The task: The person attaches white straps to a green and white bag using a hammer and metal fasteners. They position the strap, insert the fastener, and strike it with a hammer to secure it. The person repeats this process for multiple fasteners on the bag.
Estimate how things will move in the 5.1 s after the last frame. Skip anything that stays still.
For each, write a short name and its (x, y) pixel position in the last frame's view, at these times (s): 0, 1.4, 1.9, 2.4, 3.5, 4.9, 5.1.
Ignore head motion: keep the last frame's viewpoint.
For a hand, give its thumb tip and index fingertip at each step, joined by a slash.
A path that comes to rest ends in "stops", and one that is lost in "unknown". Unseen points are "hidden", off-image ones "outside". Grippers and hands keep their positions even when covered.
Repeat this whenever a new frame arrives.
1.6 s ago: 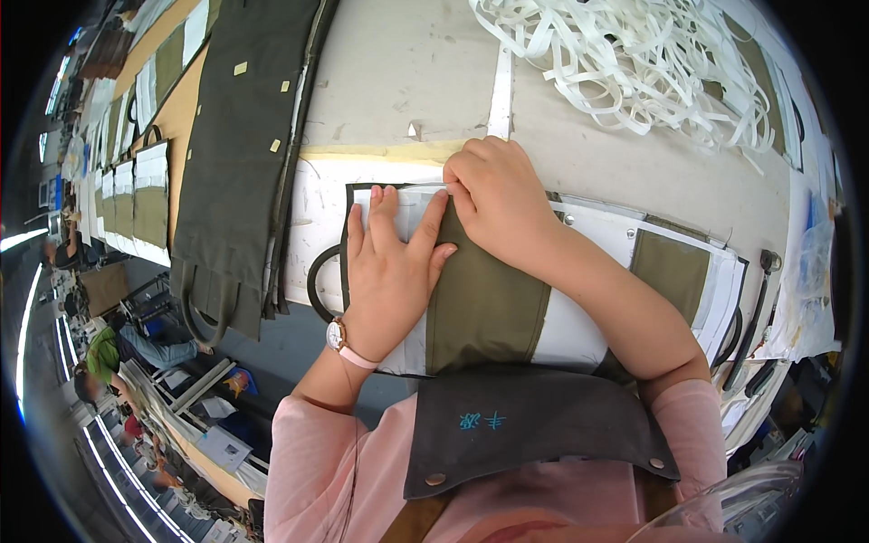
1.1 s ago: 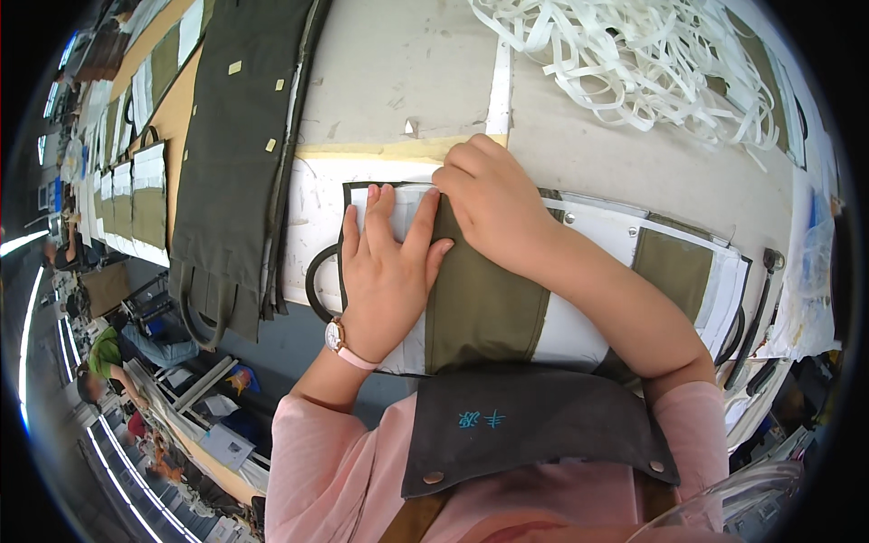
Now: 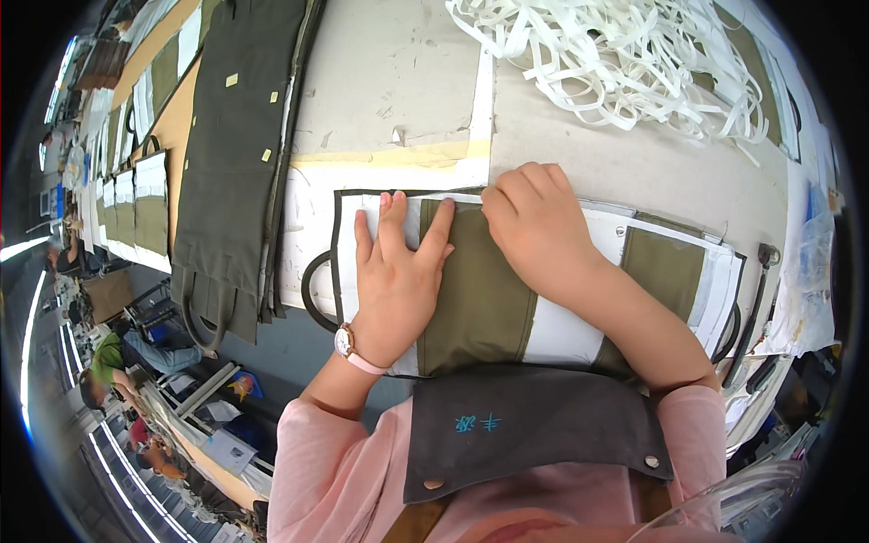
left hand: (438, 245)/(447, 202) (425, 244)/(443, 200) (422, 244)/(446, 199) (416, 249)/(455, 203) (415, 247)/(462, 198) (442, 243)/(442, 203) (452, 250)/(465, 206)
right hand: (499, 221)/(496, 207) (492, 219)/(490, 208) (532, 240)/(514, 218) (524, 223)/(519, 206) (490, 200)/(485, 188) (505, 215)/(496, 203) (518, 221)/(506, 208)

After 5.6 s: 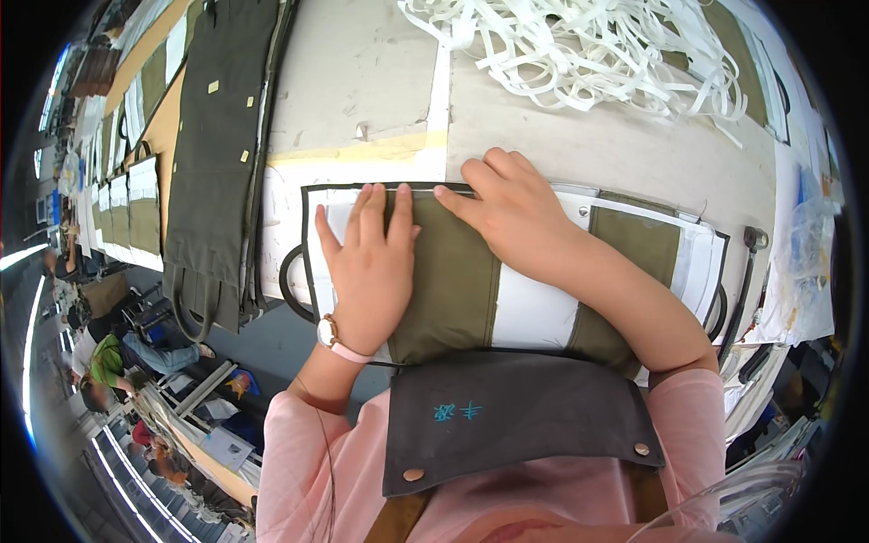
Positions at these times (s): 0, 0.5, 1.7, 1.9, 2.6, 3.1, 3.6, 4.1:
green and white bag panel: (539, 274) (538, 272) (509, 270) (508, 270) (512, 266) stops
left hand: (408, 231)/(403, 188) (462, 241)/(471, 196) (453, 220)/(446, 170) (455, 216)/(455, 164) (457, 221)/(476, 185) (469, 210)/(478, 168) (523, 219)/(537, 186) (527, 211)/(541, 182)
right hand: (470, 214)/(442, 190) (503, 200)/(493, 192) (487, 188)/(473, 177) (492, 215)/(476, 201) (522, 183)/(505, 174) (539, 203)/(529, 193) (552, 217)/(552, 209) (574, 194)/(572, 179)

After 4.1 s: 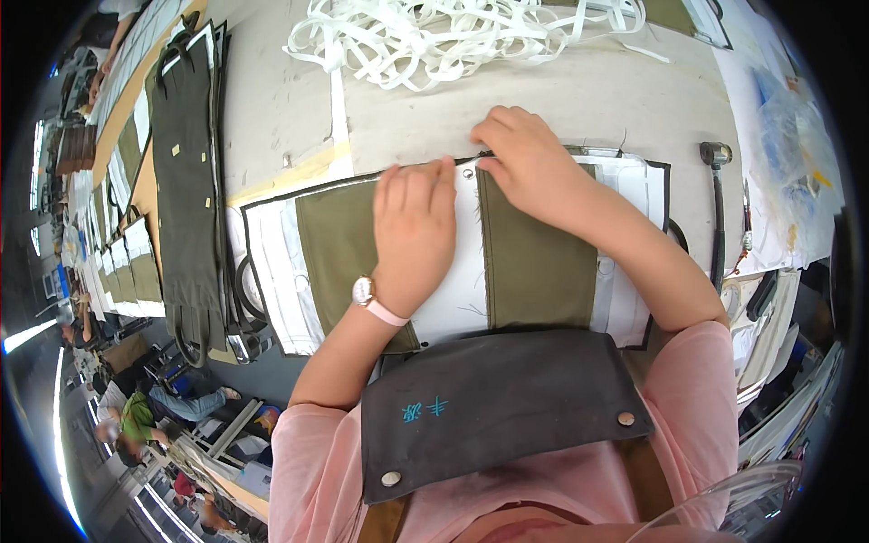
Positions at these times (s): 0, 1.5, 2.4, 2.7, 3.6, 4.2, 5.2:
left hand: (446, 191)/(448, 160) (476, 201)/(486, 166) (471, 203)/(474, 166) (471, 202)/(479, 161) (496, 200)/(501, 167) (510, 209)/(522, 169) (533, 211)/(547, 168)
right hand: (488, 163)/(479, 149) (525, 163)/(519, 151) (496, 179)/(493, 172) (510, 188)/(498, 177) (539, 194)/(534, 182) (567, 195)/(557, 173) (610, 170)/(609, 153)

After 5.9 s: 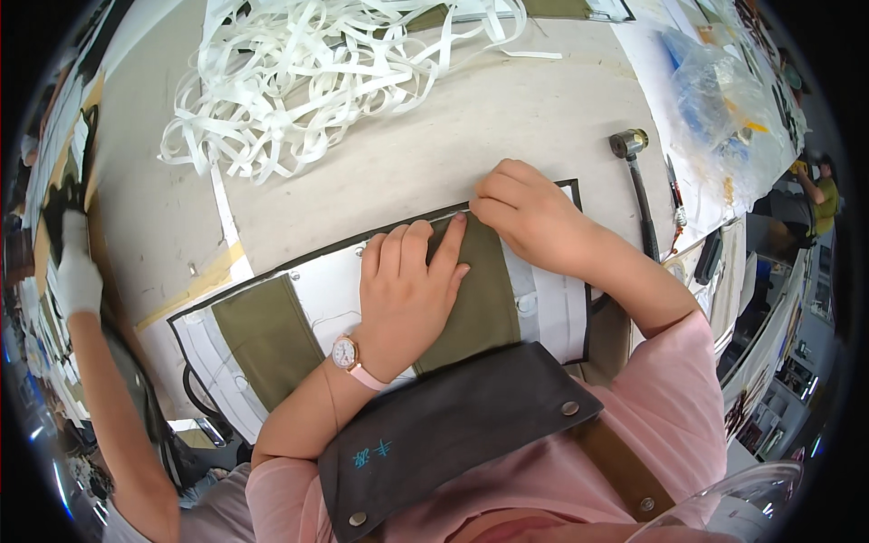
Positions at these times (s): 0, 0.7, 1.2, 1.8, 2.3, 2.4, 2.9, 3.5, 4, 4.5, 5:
left hand: (456, 268)/(461, 218) (426, 270)/(427, 226) (477, 277)/(491, 219) (469, 247)/(490, 208) (470, 244)/(506, 202) (471, 239)/(513, 201) (477, 235)/(518, 201) (482, 228)/(509, 193) (469, 234)/(514, 199) (464, 243)/(517, 208) (466, 237)/(517, 206)
right hand: (492, 222)/(478, 209) (496, 234)/(463, 214) (524, 202)/(511, 188) (530, 228)/(523, 208) (551, 215)/(540, 192) (548, 214)/(535, 193) (554, 204)/(545, 183) (545, 206)/(537, 189) (547, 233)/(536, 210) (556, 231)/(546, 211) (628, 193)/(636, 173)

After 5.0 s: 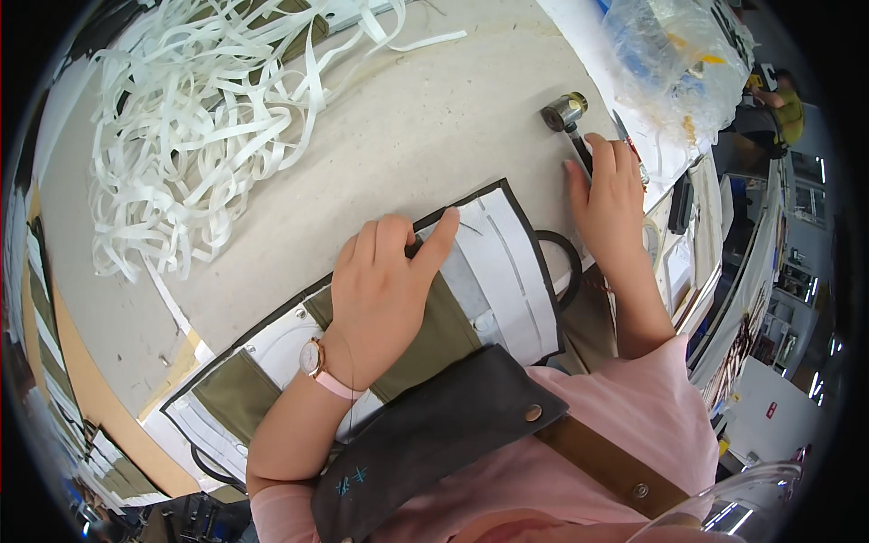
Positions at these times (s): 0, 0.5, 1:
hammer with black handle: (593, 170) (550, 205) (577, 177)
left hand: (406, 262)/(451, 217) (420, 263)/(454, 218) (412, 280)/(443, 234)
right hand: (578, 164)/(582, 140) (534, 215)/(553, 211) (557, 185)/(585, 195)

